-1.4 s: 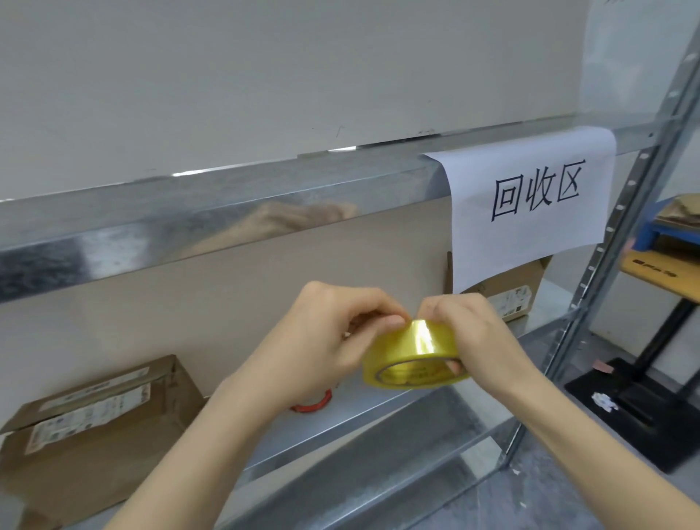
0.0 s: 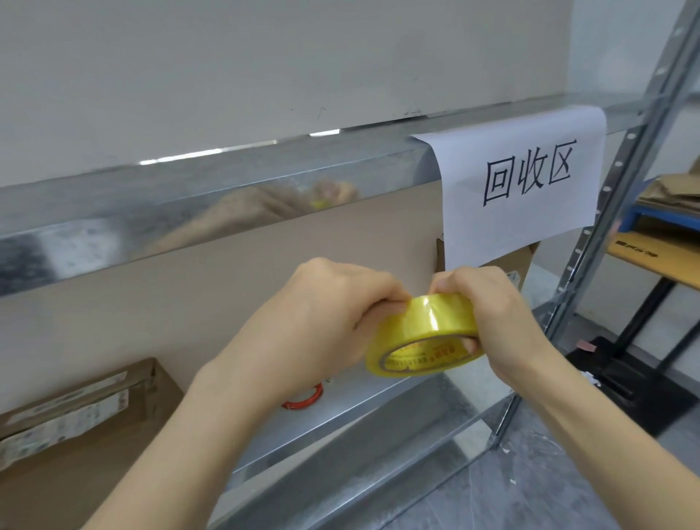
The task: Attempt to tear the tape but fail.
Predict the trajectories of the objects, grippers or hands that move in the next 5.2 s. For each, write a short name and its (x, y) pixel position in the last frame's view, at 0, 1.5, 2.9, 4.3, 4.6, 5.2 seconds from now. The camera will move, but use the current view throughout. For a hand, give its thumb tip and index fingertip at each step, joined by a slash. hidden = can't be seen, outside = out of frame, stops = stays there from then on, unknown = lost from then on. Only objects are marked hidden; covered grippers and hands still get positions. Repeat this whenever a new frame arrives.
yellow tape roll: (424, 335) (430, 360) (406, 366) (395, 365) (398, 388) (395, 388)
left hand: (397, 304)/(404, 308) (412, 332)/(408, 325) (370, 337)/(377, 334) (386, 357)/(386, 338) (402, 358)/(400, 348) (378, 345)/(381, 346)
right hand: (438, 283)/(453, 315) (420, 280)/(445, 327) (399, 293)/(415, 333) (389, 284)/(417, 328) (382, 302)/(414, 350) (381, 303)/(406, 335)

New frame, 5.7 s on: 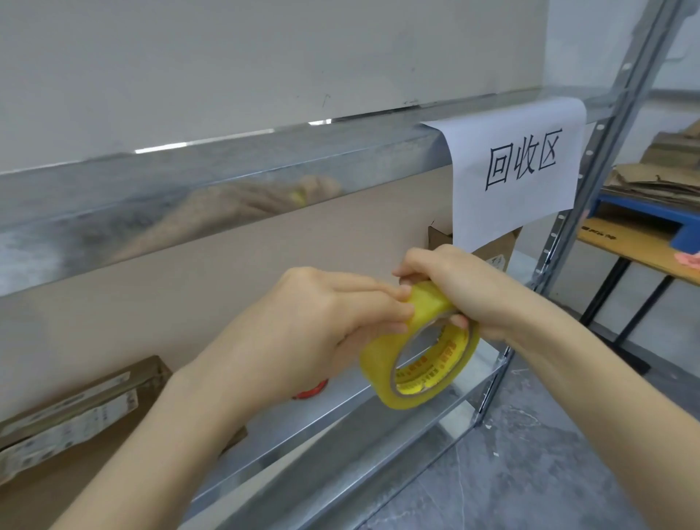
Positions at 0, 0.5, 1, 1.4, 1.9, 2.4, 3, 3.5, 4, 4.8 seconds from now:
yellow tape roll: (421, 348) (412, 352) (402, 352) (394, 361) (396, 372) (389, 376) (372, 375) (358, 377) (328, 394) (265, 378)
red-handled scissors: (310, 390) (310, 390) (310, 390) (310, 390) (310, 390) (310, 390) (310, 390) (310, 390) (303, 386) (297, 381)
left hand: (399, 320)/(406, 311) (361, 320)/(360, 325) (371, 320)/(375, 315) (348, 326)/(338, 336) (364, 345)/(365, 324) (357, 340)/(362, 337) (328, 317)/(330, 320) (331, 352)/(336, 337) (287, 342)/(291, 347) (237, 355)/(239, 352)
right hand: (390, 268)/(418, 301) (380, 274)/(414, 313) (372, 269)/(403, 311) (358, 281)/(388, 318) (357, 258)/(392, 334) (348, 262)/(379, 337) (333, 240)/(378, 339) (316, 254)/(370, 340) (275, 279)/(334, 351) (304, 352)/(310, 358)

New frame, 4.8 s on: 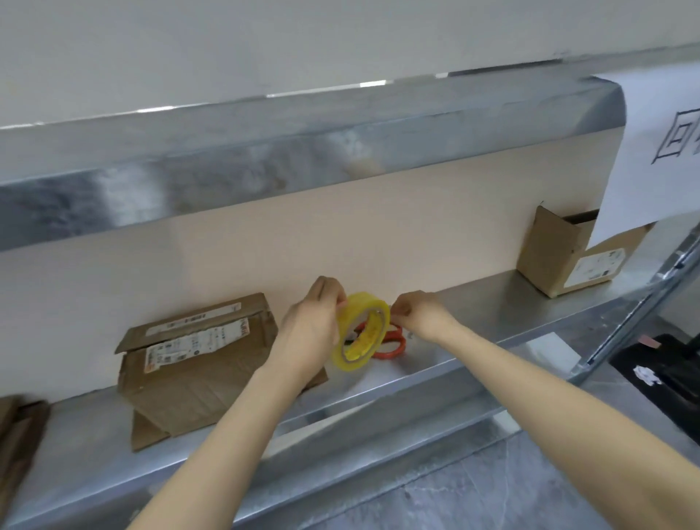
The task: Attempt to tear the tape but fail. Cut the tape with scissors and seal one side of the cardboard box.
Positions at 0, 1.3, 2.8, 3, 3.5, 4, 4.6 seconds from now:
yellow tape roll: (360, 331) (355, 342) (363, 337) (361, 338) (365, 340) stops
red-handled scissors: (383, 341) (416, 339) (438, 323) stops
left hand: (337, 305)/(338, 303) (342, 326)/(341, 328) (354, 313)/(353, 319) (354, 312)/(355, 315) (345, 311)/(349, 318) (347, 312)/(351, 314) (338, 316)/(343, 316)
right hand: (389, 316)/(394, 322) (393, 326)/(413, 364) (360, 317)/(361, 304) (359, 319)/(354, 311) (378, 328)/(377, 325) (376, 310)/(378, 321) (374, 317)/(376, 326)

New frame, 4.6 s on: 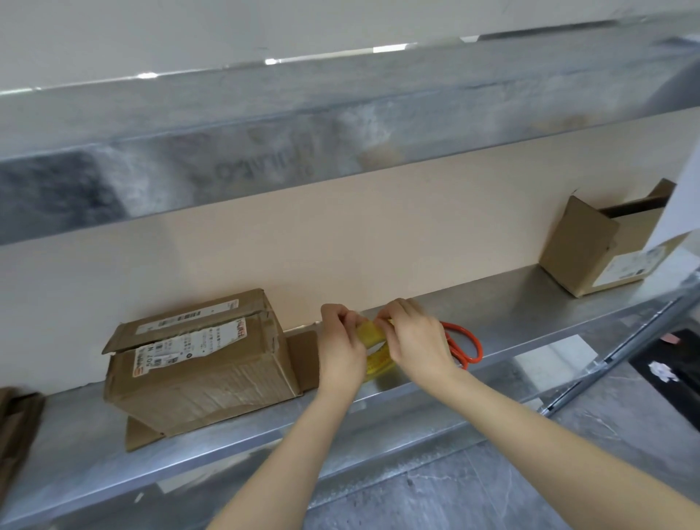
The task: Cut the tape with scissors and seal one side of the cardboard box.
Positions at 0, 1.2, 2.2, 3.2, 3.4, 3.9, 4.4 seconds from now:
yellow tape roll: (374, 348) (467, 273) (447, 274) (433, 271) (427, 265) (429, 259) (409, 268)
left hand: (345, 315)/(350, 317) (336, 276)/(343, 272) (427, 303)/(415, 295) (394, 301)/(393, 317) (390, 298)/(393, 310) (411, 292)/(404, 296) (388, 267)/(402, 290)
right hand: (384, 319)/(386, 328) (511, 238)/(506, 243) (466, 232)/(475, 250) (456, 227)/(456, 243) (458, 220)/(457, 240) (456, 212)/(455, 225) (430, 235)/(428, 237)

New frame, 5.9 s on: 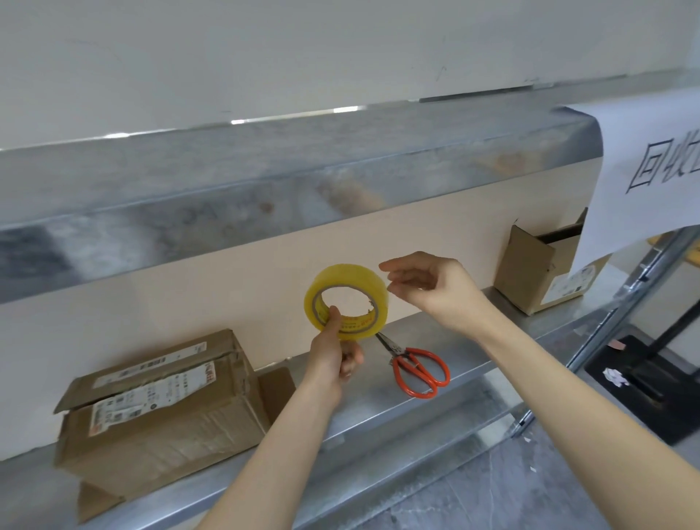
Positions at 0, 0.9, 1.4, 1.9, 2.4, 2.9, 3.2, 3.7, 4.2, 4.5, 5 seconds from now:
yellow tape roll: (346, 302) (344, 329) (347, 348) (348, 359) stops
clear tape strip: hidden (386, 295) (393, 308) (372, 326) (326, 326) (261, 312) (250, 317) (237, 338) (239, 348) stops
left hand: (334, 308)/(354, 335) (352, 350)/(365, 375) (347, 355)/(370, 385) (375, 376)/(371, 390) (316, 308)/(311, 307) (280, 327)/(267, 280) (244, 294)/(243, 283) (238, 313)/(235, 299) (242, 328)/(234, 312) stops
right hand: (396, 286)/(382, 272) (397, 273)/(394, 270) (402, 299)/(392, 291) (374, 318)/(374, 295) (332, 334)/(324, 293) (260, 346)/(252, 282) (254, 338)/(264, 295) (239, 349)/(255, 342) (241, 352)/(247, 358) (246, 358)/(243, 364) (247, 358)/(243, 363)

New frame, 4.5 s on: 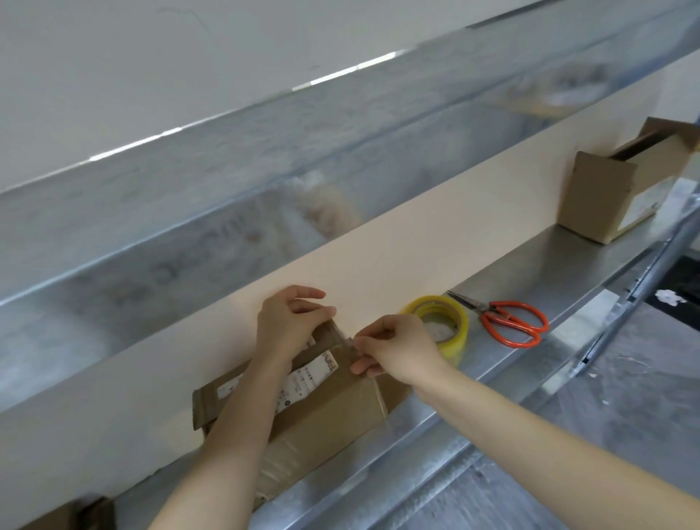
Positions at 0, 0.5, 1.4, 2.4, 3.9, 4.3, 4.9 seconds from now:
clear tape strip: (341, 331) (342, 330) (344, 333) (345, 338) (348, 344) (348, 345) (354, 353)
left hand: (335, 310)/(325, 297) (333, 309)/(325, 294) (335, 315)/(326, 306) (335, 317)/(325, 309) (347, 359)/(340, 322) (347, 357)/(342, 321) (346, 357)/(347, 326)
right hand: (356, 340)/(357, 345) (356, 340)/(356, 344) (357, 346)/(357, 345) (354, 348)/(356, 349) (357, 348)/(361, 348) (360, 354)/(363, 355) (362, 364)/(369, 370)

